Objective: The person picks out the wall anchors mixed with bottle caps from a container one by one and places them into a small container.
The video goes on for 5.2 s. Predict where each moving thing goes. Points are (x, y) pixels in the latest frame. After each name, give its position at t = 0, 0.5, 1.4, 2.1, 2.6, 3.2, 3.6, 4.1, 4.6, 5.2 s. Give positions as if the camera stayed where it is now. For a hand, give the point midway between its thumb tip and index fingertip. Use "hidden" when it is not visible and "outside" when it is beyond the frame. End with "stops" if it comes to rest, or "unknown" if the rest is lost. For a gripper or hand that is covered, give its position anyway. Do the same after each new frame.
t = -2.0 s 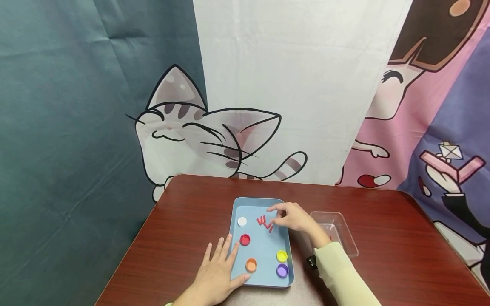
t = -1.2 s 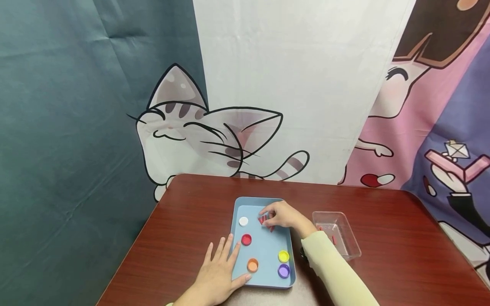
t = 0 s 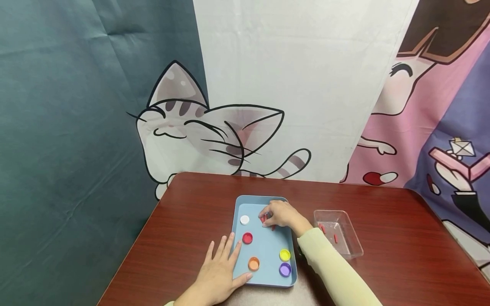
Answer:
red wall anchor: (262, 219) (261, 219) (280, 213) (304, 213) (320, 216) (337, 219) (337, 219) (328, 229) stops
right hand: (261, 225) (261, 223) (278, 217) (304, 218) (320, 220) (336, 224) (338, 224) (337, 221) (327, 218) (312, 216)

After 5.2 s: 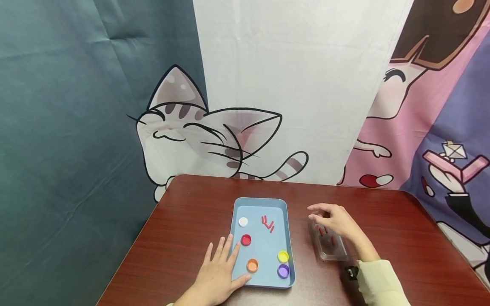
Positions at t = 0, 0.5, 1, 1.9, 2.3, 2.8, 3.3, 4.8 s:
right hand: (309, 217) (298, 217) (289, 218) (278, 226) (274, 230) (272, 231) (270, 233) (274, 230)

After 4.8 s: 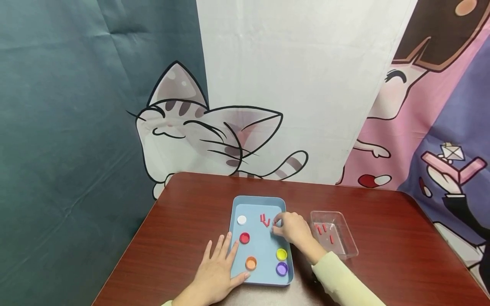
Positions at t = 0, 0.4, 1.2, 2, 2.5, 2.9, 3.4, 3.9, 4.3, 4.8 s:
red wall anchor: (274, 225) (281, 219) (303, 221) (320, 224) (326, 227) (326, 240) stops
right hand: (273, 228) (281, 223) (303, 225) (321, 227) (327, 231) (328, 230) (311, 226) (295, 222) (288, 221) (279, 220)

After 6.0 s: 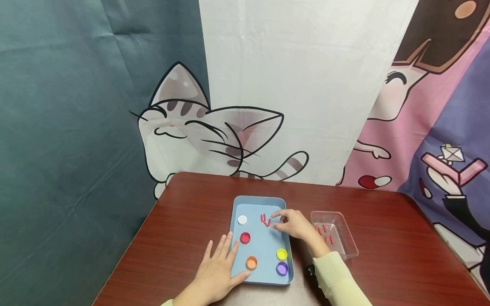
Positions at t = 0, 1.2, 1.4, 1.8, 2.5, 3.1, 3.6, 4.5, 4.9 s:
red wall anchor: (269, 222) (269, 222) (269, 222) (269, 222) (273, 218) (281, 213) (295, 216) (326, 221) (336, 222)
right hand: (272, 223) (269, 225) (268, 226) (269, 225) (272, 221) (280, 216) (295, 220) (328, 226) (339, 227)

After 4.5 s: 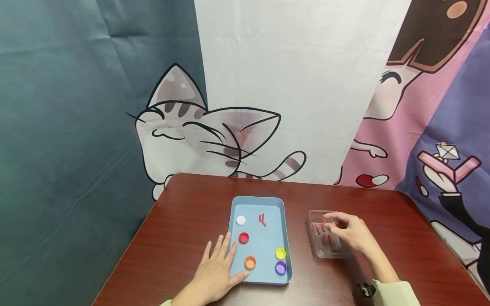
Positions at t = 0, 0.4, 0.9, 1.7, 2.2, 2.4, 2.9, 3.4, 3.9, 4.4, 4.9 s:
red wall anchor: (324, 220) (334, 221) (338, 221) (325, 228) stops
right hand: (326, 225) (337, 226) (342, 223) (320, 221) (301, 217) (296, 217) (284, 216) (277, 217) (270, 218) (264, 224) (262, 226)

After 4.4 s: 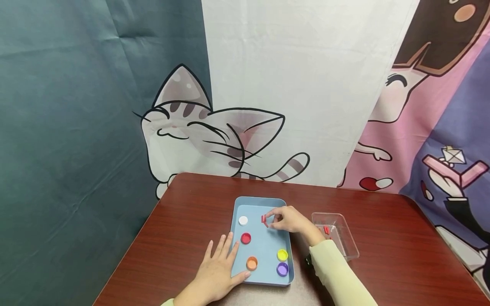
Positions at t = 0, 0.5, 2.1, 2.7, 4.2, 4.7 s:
red wall anchor: (266, 224) (266, 224) (266, 224) (268, 223) (306, 215) (327, 217)
right hand: (267, 224) (264, 227) (264, 229) (267, 228) (305, 220) (327, 222)

